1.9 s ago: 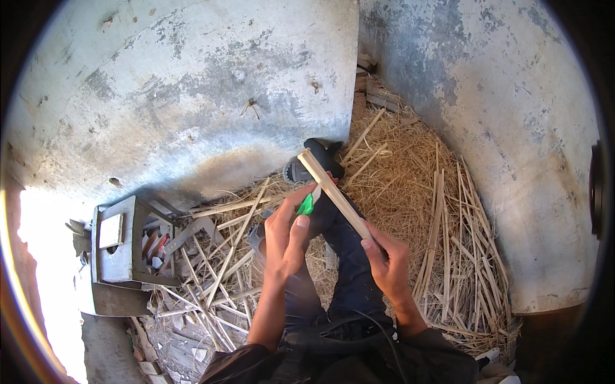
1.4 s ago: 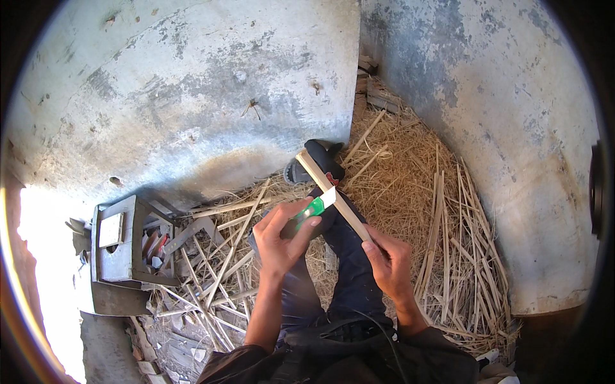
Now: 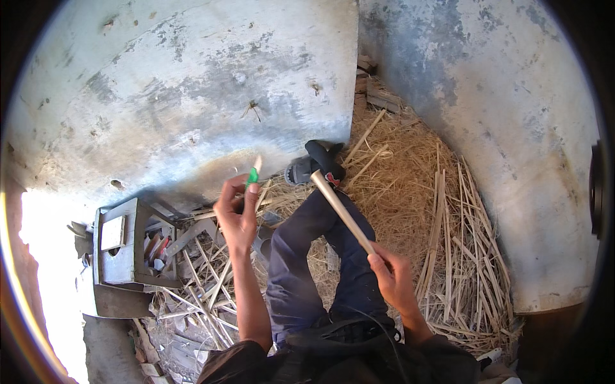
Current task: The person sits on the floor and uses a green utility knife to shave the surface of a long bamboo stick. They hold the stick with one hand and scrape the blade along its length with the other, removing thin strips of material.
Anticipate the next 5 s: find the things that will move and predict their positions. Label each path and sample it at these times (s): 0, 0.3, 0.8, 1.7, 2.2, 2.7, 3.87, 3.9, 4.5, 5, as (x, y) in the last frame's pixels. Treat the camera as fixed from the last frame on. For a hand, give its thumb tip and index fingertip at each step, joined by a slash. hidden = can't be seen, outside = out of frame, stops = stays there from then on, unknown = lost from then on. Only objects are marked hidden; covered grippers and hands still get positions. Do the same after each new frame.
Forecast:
green utility knife: (252, 180) (284, 203) (294, 210) (311, 226) (320, 237) (317, 230) (319, 227) (319, 227) (275, 195) (266, 193)
long bamboo stick: (354, 227) (352, 212) (340, 224) (330, 197) (325, 197) (328, 198) (333, 201) (333, 201) (335, 226) (335, 220)
left hand: (254, 183)/(251, 177) (299, 205)/(304, 194) (316, 206)/(314, 203) (312, 230)/(313, 216) (330, 242)/(322, 224) (323, 235)/(319, 218) (322, 232)/(318, 214) (322, 232)/(318, 215) (277, 197)/(270, 184) (274, 198)/(265, 186)
right hand: (371, 257)/(367, 245) (364, 240)/(361, 225) (349, 251)/(350, 225) (352, 244)/(350, 226) (352, 245)/(350, 233) (356, 247)/(355, 234) (360, 247)/(359, 236) (360, 247)/(359, 236) (361, 267)/(359, 257) (361, 265)/(358, 254)

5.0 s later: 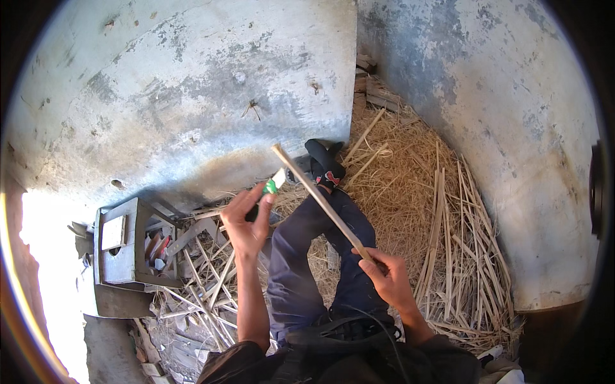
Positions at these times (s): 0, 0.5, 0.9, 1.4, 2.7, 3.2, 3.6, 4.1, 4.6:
green utility knife: (266, 191) (324, 229) (322, 227) (257, 190) (322, 221) (277, 188) (257, 171) (279, 210) (248, 370)
long bamboo stick: (335, 217) (329, 192) (326, 194) (338, 199) (326, 195) (328, 221) (334, 227) (351, 208) (344, 204)
left hand: (274, 195)/(265, 183) (331, 235)/(327, 214) (326, 229)/(321, 212) (263, 193)/(255, 184) (327, 228)/(320, 209) (282, 194)/(275, 178) (259, 171)/(252, 160) (265, 214)/(297, 219) outside
right hand: (361, 262)/(358, 252) (358, 244)/(348, 237) (358, 245)/(344, 239) (364, 255)/(353, 243) (357, 247)/(348, 237) (357, 264)/(350, 251) (360, 269)/(353, 257) (368, 242)/(349, 239) (365, 240)/(342, 242)

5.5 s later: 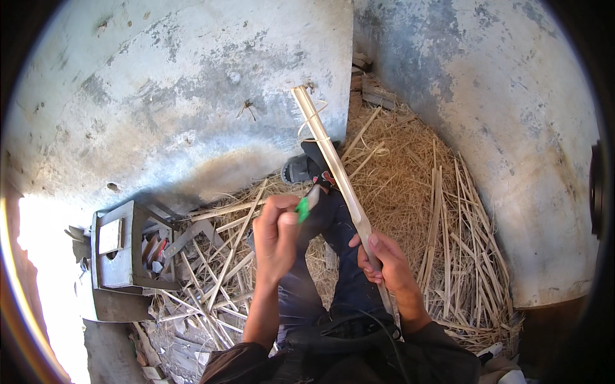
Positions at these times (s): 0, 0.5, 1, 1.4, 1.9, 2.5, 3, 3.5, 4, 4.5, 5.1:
green utility knife: (303, 209) (324, 221) (325, 218) (276, 182) (317, 217) (322, 220) (323, 220) (323, 217) (310, 210) (284, 191) (238, 171)
long bamboo stick: (350, 200) (345, 201) (346, 201) (339, 224) (344, 211) (344, 207) (346, 207) (347, 207) (345, 214) (341, 224) (341, 237)
left hand: (293, 214)/(297, 208) (331, 229)/(322, 210) (329, 224)/(322, 208) (283, 185)/(275, 175) (321, 222)/(314, 207) (325, 227)/(318, 210) (327, 225)/(320, 209) (326, 224)/(319, 208) (319, 215)/(311, 201) (291, 192)/(282, 180) (239, 173)/(246, 169)
right hand: (372, 234)/(351, 244) (367, 231)/(349, 243) (368, 232)/(352, 245) (361, 251)/(348, 264) (363, 238)/(349, 251) (366, 239)/(352, 251) (368, 241)/(354, 254) (368, 241)/(354, 254) (367, 245)/(354, 258) (364, 257)/(353, 271) (365, 265)/(353, 278)

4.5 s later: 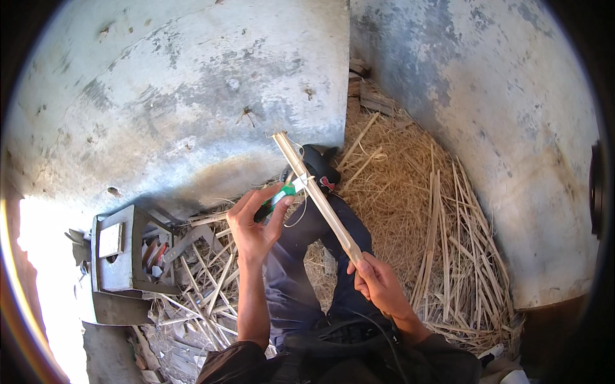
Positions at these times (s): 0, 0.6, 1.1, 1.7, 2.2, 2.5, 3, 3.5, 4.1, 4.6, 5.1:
green utility knife: (282, 196) (237, 176) (257, 198) (201, 205) (243, 203) (252, 198) (244, 202) (231, 206) (277, 203) (313, 213) (308, 211)
long bamboo stick: (338, 228) (338, 241) (337, 231) (335, 253) (356, 221) (343, 227) (339, 227) (337, 232) (353, 210) (346, 202) (340, 209)
left hand: (288, 197)/(279, 185) (238, 178)/(245, 175) (287, 188)/(281, 180) (202, 186)/(210, 182) (261, 195)/(257, 180) (277, 189)/(279, 176) (266, 185)/(265, 189) (235, 184)/(236, 192) (289, 199)/(283, 184) (317, 220)/(312, 210) (313, 217)/(307, 203)
right hand: (361, 261)/(350, 274) (362, 268)/(351, 281) (357, 258)/(347, 266) (372, 269)/(365, 273) (382, 256)/(371, 258) (376, 256)/(366, 259) (374, 258)/(364, 260) (374, 256)/(364, 260) (377, 244)/(363, 250) (371, 235)/(357, 241) (367, 242)/(355, 249)

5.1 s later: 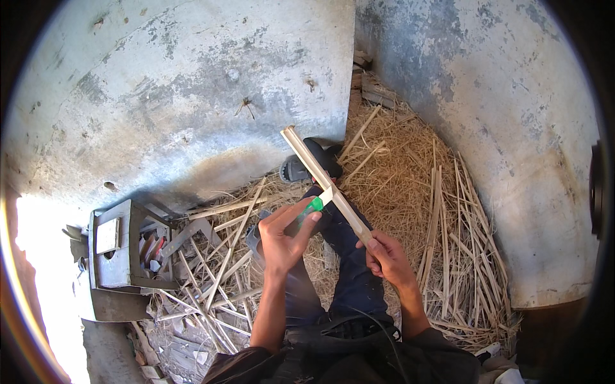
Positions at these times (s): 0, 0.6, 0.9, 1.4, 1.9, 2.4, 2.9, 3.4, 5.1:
green utility knife: (310, 208) (306, 207) (301, 205) (291, 200) (292, 200) (271, 192) (279, 202) (283, 203) (278, 211)
long bamboo stick: (343, 205) (341, 208) (341, 211) (342, 218) (343, 218) (345, 229) (342, 219) (337, 224) (325, 226)
left hand: (316, 215)/(309, 199) (309, 213)/(301, 197) (305, 210)/(298, 194) (296, 203)/(288, 189) (297, 203)/(289, 190) (274, 194)/(267, 183) (307, 205)/(296, 192) (302, 195)/(294, 189) (309, 207)/(303, 192)
right hand: (370, 240)/(357, 247) (371, 241)/(361, 250) (370, 243)/(360, 251) (370, 247)/(362, 256) (373, 248)/(365, 257) (375, 258)/(367, 268) (369, 251)/(360, 263) (366, 254)/(357, 264) (341, 252)/(330, 244)

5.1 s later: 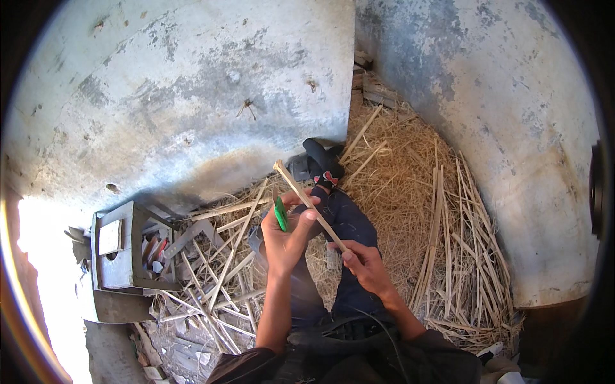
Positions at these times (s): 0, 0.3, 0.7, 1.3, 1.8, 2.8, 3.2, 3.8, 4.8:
green utility knife: (280, 212) (304, 218) (304, 221) (292, 217) (292, 215) (263, 196) (255, 204) (323, 230) (332, 237)
long bamboo stick: (327, 227) (337, 228) (353, 231) (357, 233) (357, 234) (360, 246) (357, 223) stops
left hand: (311, 208)/(305, 193) (307, 223)/(308, 214) (310, 223)/(301, 206) (296, 221)/(287, 203) (295, 218)/(286, 200) (267, 197)/(253, 185) (251, 204)/(264, 196) (330, 238)/(325, 219) (339, 242)/(334, 225)
right hand: (343, 252)/(332, 244) (347, 249)/(346, 233) (356, 245)/(361, 224) (361, 246)/(366, 226) (360, 248)/(366, 228) (359, 258)/(366, 238) (368, 251)/(368, 235) (363, 245)/(366, 225) (362, 242)/(369, 224)

